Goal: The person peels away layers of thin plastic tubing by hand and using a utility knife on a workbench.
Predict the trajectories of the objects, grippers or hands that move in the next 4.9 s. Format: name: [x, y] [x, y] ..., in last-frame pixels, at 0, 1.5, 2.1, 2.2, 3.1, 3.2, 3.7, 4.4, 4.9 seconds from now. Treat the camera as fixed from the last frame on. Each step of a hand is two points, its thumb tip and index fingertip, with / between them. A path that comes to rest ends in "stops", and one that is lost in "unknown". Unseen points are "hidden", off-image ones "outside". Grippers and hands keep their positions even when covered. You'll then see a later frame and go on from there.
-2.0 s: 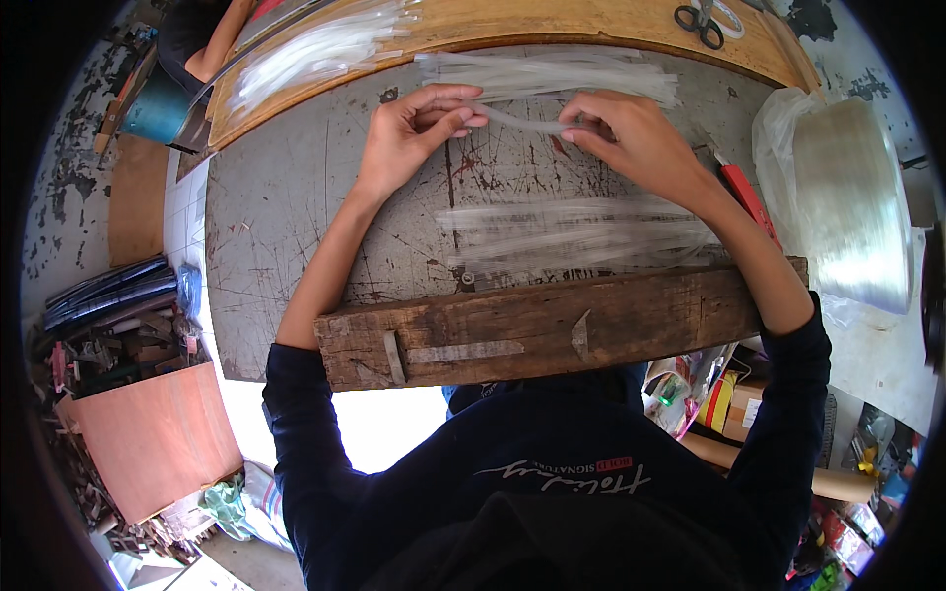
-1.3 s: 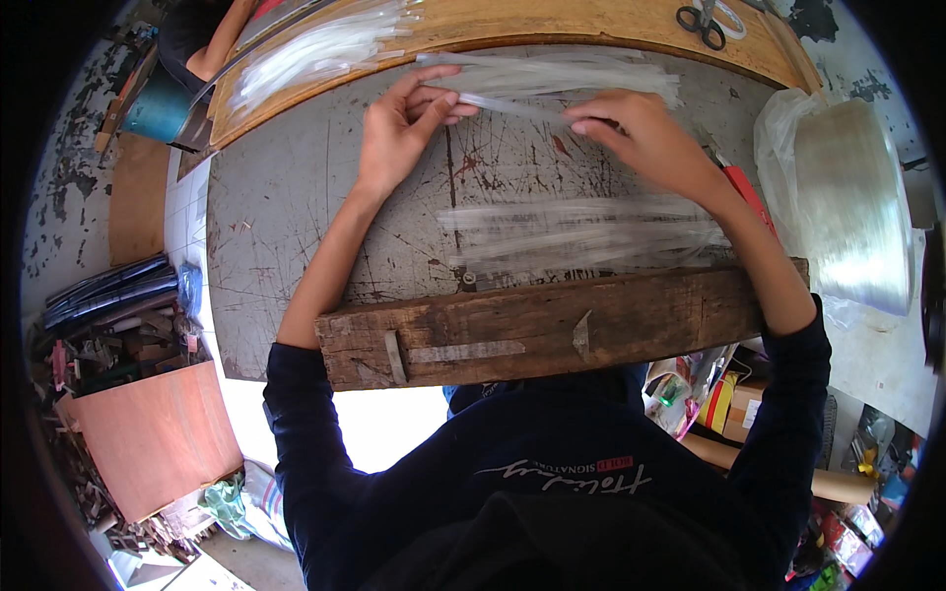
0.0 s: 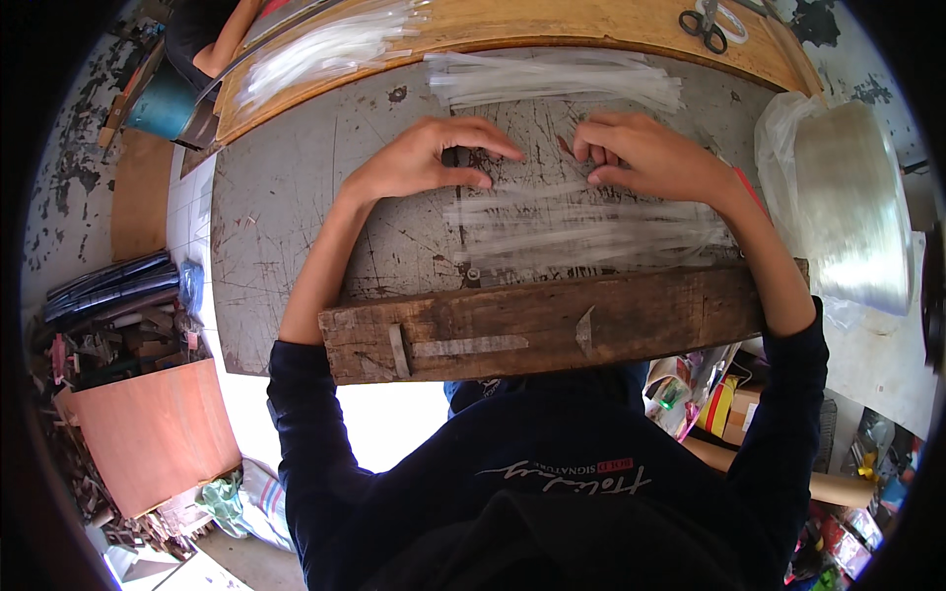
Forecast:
translucent plastic strip: [538, 191] [534, 140] [537, 134] [538, 134] hidden hidden hidden hidden hidden
translucent plastic strip: hidden [534, 187] [534, 187] [534, 187] [540, 160] [539, 156] [536, 157] [536, 155] [537, 140]
left hand: [490, 186]/[519, 158] [491, 153]/[507, 124] [486, 137]/[497, 113] [485, 137]/[495, 115] [489, 160]/[500, 137] [490, 166]/[504, 138] [484, 167]/[505, 138] [483, 167]/[506, 132] [480, 151]/[495, 122]
right hand: [596, 182]/[593, 157] [578, 148]/[590, 144] [579, 150]/[577, 141] [579, 152]/[579, 143] [592, 178]/[585, 163] [595, 165]/[589, 153] [593, 175]/[594, 161] [592, 167]/[593, 151] [599, 148]/[599, 139]

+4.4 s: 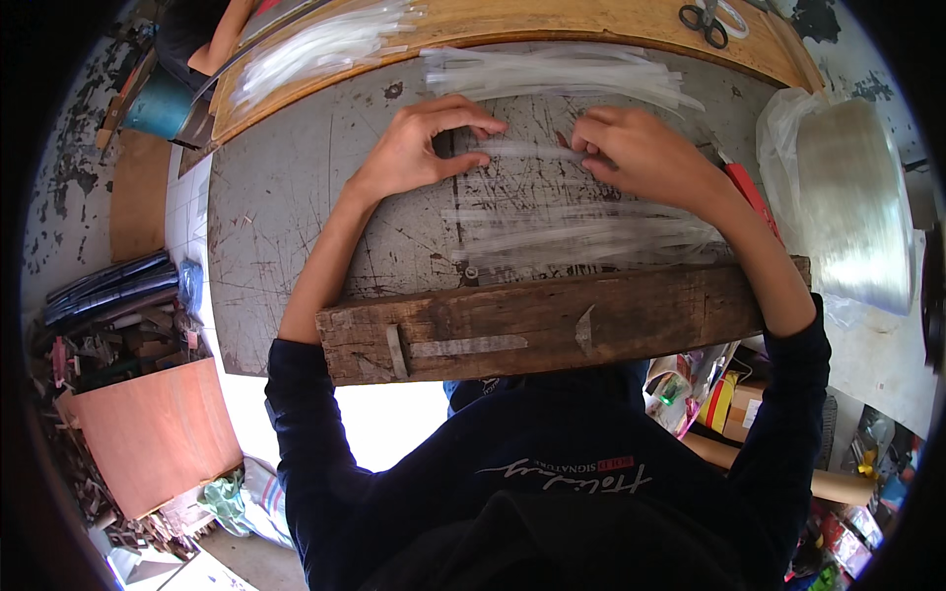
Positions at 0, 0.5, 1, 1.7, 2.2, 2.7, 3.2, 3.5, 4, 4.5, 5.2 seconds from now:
translucent plastic strip: [535, 151] [536, 136] [534, 122] [531, 117] [532, 116] [542, 56] hidden hidden hidden hidden hidden
translucent plastic strip: hidden [539, 159] [539, 159] [539, 159] [539, 159] [539, 159] [540, 162] [537, 153] [535, 145] [530, 139] [522, 129]
left hand: [481, 164]/[504, 128] [477, 148]/[493, 118] [463, 119]/[482, 96] [465, 122]/[480, 99] [465, 119]/[477, 97] [436, 76]/[441, 56] [481, 156]/[495, 134] [483, 168]/[502, 141] [477, 155]/[499, 126] [477, 150]/[495, 125] [469, 126]/[480, 106]
right hand: [592, 163]/[593, 147] [599, 144]/[599, 135] [582, 137]/[583, 121] [584, 128]/[588, 119] [590, 126]/[596, 123] [647, 60]/[639, 40] [590, 187]/[601, 158] [597, 165]/[601, 154] [585, 148]/[594, 139] [583, 149]/[580, 138] [577, 162]/[574, 136]

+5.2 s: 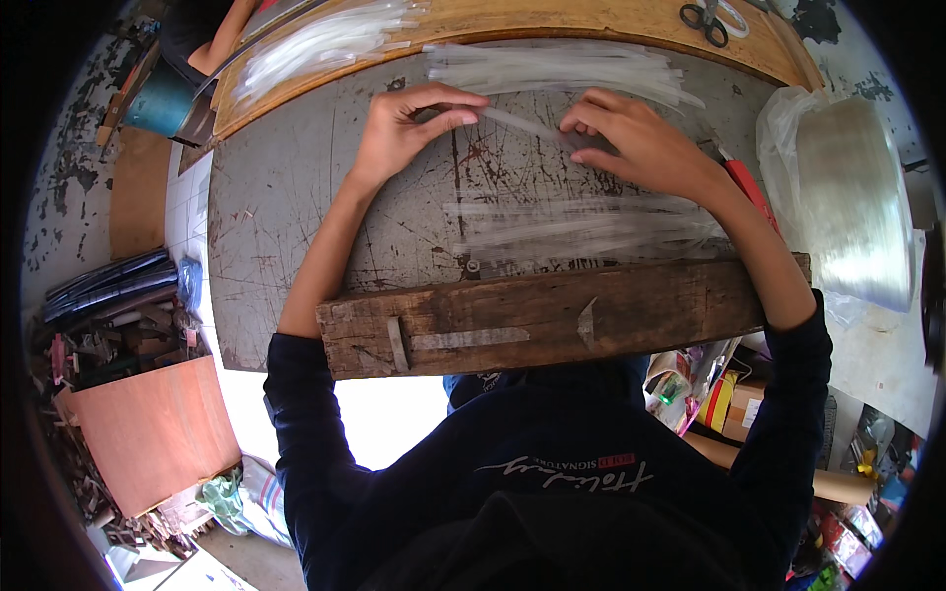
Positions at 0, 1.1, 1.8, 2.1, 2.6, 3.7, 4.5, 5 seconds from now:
translucent plastic strip: [525, 124] [495, 101] [408, 70] [509, 72] hidden hidden hidden hidden
translucent plastic strip: hidden hidden [488, 174] [488, 174] [488, 174] [541, 182] [547, 161] [532, 165]
left hand: [472, 121]/[483, 101] [381, 70]/[393, 53] [347, 36]/[357, 16] [407, 59]/[418, 40] [439, 148]/[467, 121] [480, 188]/[507, 153] [477, 166]/[507, 147] [484, 175]/[519, 136]
right hand: [579, 158]/[576, 132] [594, 176]/[574, 164] [603, 168]/[585, 109] [581, 140]/[544, 122] [596, 176]/[584, 143] [599, 189]/[601, 174] [608, 170]/[605, 149] [563, 179]/[565, 164]

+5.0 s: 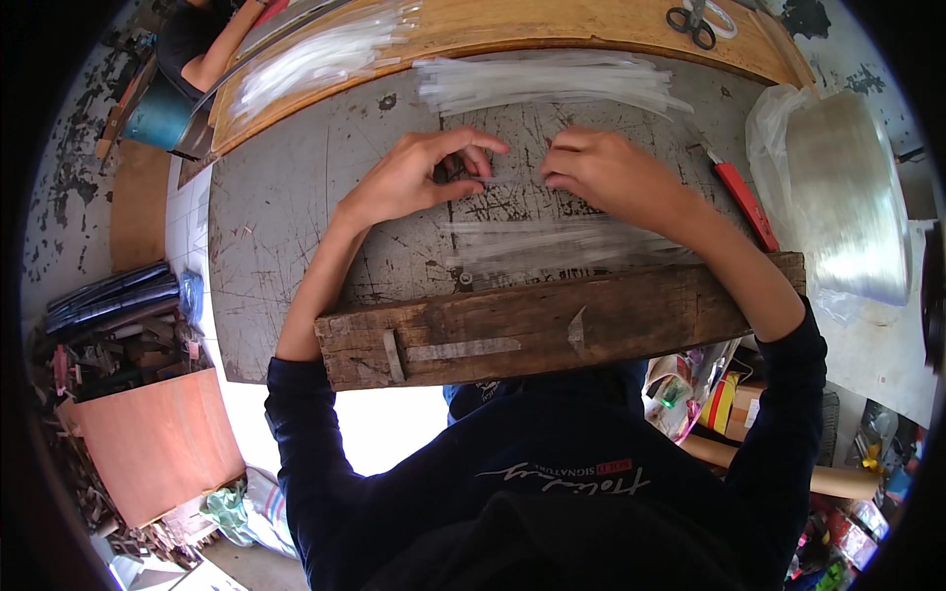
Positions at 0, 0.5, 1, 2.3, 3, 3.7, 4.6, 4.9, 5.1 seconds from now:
left hand: [475, 188]/[507, 149] [482, 196]/[502, 171] [481, 194]/[499, 168] [487, 205]/[509, 182] [479, 186]/[500, 162] [476, 178]/[494, 161] [480, 175]/[493, 156] [478, 172]/[493, 141] [482, 180]/[498, 147]
right hand: [553, 189]/[555, 174] [548, 192]/[544, 182] [554, 177]/[554, 164] [578, 242]/[578, 224] [571, 177]/[575, 176] [579, 207]/[588, 190] [580, 192]/[584, 177] [569, 182]/[571, 177] [561, 185]/[565, 183]

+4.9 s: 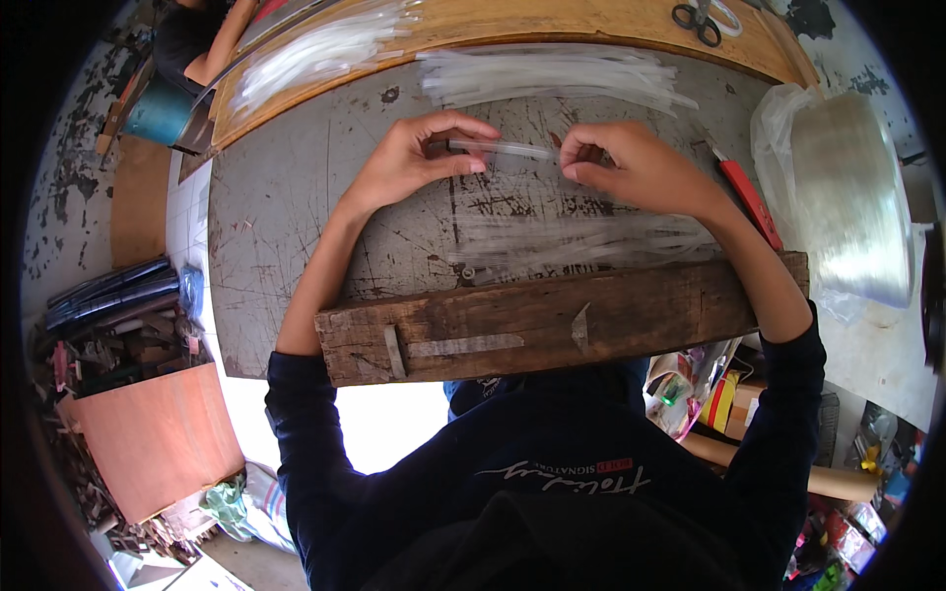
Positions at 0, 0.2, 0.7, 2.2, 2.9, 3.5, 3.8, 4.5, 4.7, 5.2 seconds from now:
translucent plastic strip: hidden hidden hidden [535, 160] [524, 139] [538, 60] hidden hidden hidden hidden
translucent plastic strip: hidden hidden hidden hidden hidden hidden hidden [528, 208] [528, 187] [530, 149]
left hand: [481, 165]/[496, 134] [485, 173]/[501, 140] [470, 138]/[479, 117] [484, 186]/[508, 153] [462, 130]/[483, 115] [421, 79]/[423, 48] [430, 113]/[442, 82] [466, 152]/[488, 129] [470, 160]/[493, 133] [480, 166]/[499, 137]
right hand: [573, 176]/[575, 171] [564, 178]/[568, 176] [578, 160]/[571, 162] [583, 176]/[584, 165] [579, 163]/[580, 152] [647, 76]/[635, 55] [608, 129]/[592, 97] [594, 215]/[584, 199] [591, 204]/[583, 196] [593, 158]/[584, 148]

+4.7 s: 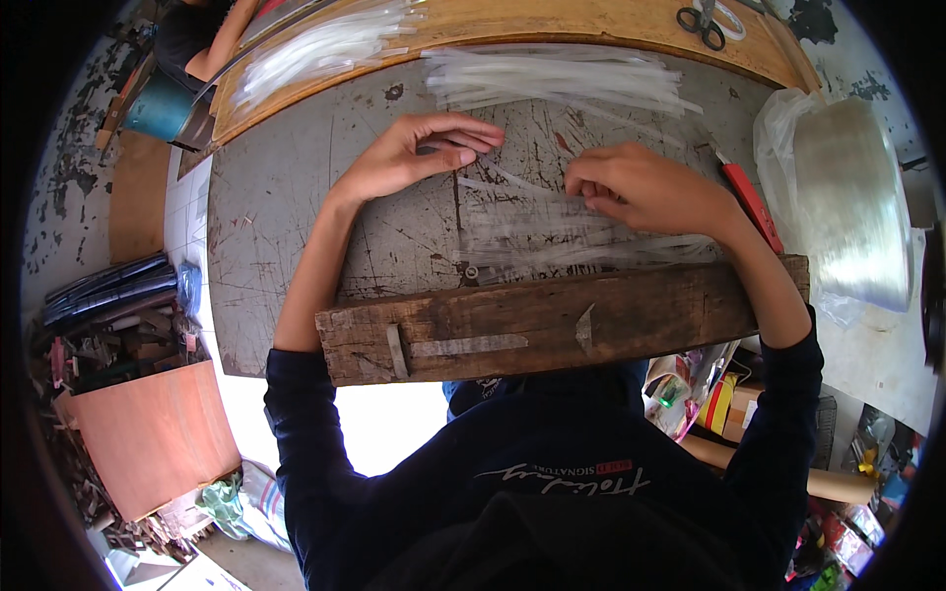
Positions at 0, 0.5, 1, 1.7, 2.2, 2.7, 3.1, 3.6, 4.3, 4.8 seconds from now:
translucent plastic strip: [532, 186] [535, 149] [534, 139] [528, 125] [529, 122] hidden hidden hidden hidden hidden
translucent plastic strip: hidden hidden hidden hidden hidden hidden [532, 190] [536, 139] stops
left hand: [475, 159]/[498, 132] [483, 165]/[504, 136] [471, 137]/[488, 117] [457, 120]/[469, 99] [455, 114]/[465, 95] [450, 98]/[453, 58] [497, 169]/[519, 134] [496, 170]/[518, 116] [485, 145]/[502, 115] [479, 135]/[496, 118]
right hand: [594, 205]/[587, 196] [597, 159]/[588, 149] [596, 150]/[584, 141] [592, 151]/[582, 130] [592, 145]/[588, 131] [604, 138]/[593, 107] [578, 206]/[573, 194] [585, 165]/[577, 151] [577, 161]/[555, 140] [576, 162]/[552, 140]

